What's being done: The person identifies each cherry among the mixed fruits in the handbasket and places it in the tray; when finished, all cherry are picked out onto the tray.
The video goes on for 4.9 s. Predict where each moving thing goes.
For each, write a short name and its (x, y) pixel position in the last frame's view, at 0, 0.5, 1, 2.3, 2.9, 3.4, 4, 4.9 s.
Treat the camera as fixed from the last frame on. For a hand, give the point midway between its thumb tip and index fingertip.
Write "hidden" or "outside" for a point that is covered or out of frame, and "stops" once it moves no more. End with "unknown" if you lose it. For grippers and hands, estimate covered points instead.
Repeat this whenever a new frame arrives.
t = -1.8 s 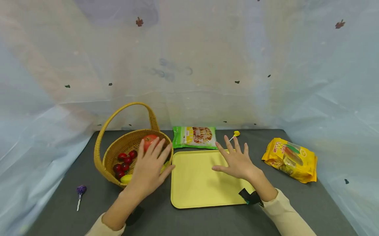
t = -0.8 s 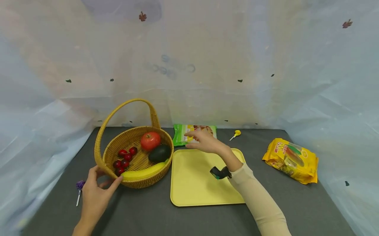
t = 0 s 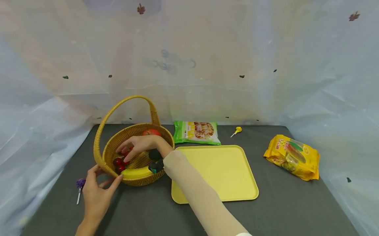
dark red cherry: (117, 162) (118, 163) (119, 161) hidden (179, 133) (188, 147) (185, 153) hidden
right hand: (117, 156) (115, 163) (117, 164) (132, 157) (173, 134) (183, 149) (179, 155) (142, 134)

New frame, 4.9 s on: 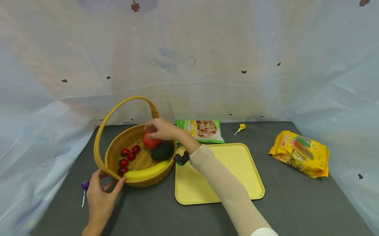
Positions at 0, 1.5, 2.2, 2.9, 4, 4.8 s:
dark red cherry: (136, 149) hidden (133, 166) (137, 151) (201, 151) (198, 150)
right hand: (143, 135) (130, 159) (130, 169) (132, 154) (197, 152) (194, 151)

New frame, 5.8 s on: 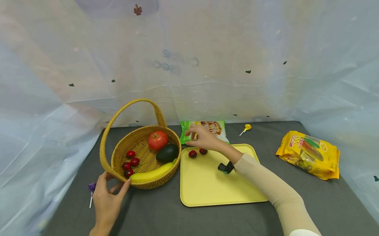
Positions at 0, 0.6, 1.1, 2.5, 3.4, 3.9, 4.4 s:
dark red cherry: (134, 162) (134, 162) (134, 162) (137, 165) (214, 137) (218, 144) (216, 145)
right hand: (182, 141) (130, 152) (127, 163) (133, 168) (209, 138) (213, 146) (210, 146)

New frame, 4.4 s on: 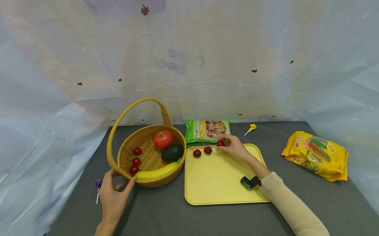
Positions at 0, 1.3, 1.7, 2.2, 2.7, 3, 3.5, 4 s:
right hand: (214, 145) (215, 149) (196, 140) (145, 141) (127, 159) (125, 165) (126, 171) (131, 171)

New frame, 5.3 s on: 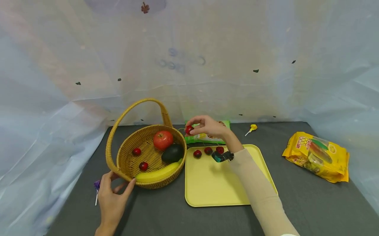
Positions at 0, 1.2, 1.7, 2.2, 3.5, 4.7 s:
dark red cherry: (189, 130) (230, 149) stops
right hand: (186, 129) (229, 150) (228, 151) (228, 151) (143, 150) (137, 170)

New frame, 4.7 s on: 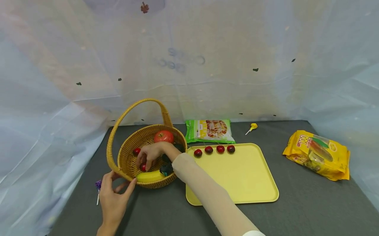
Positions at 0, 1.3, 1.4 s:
dark red cherry: (144, 167) (163, 134) (175, 130)
right hand: (138, 170) (157, 135) (169, 130)

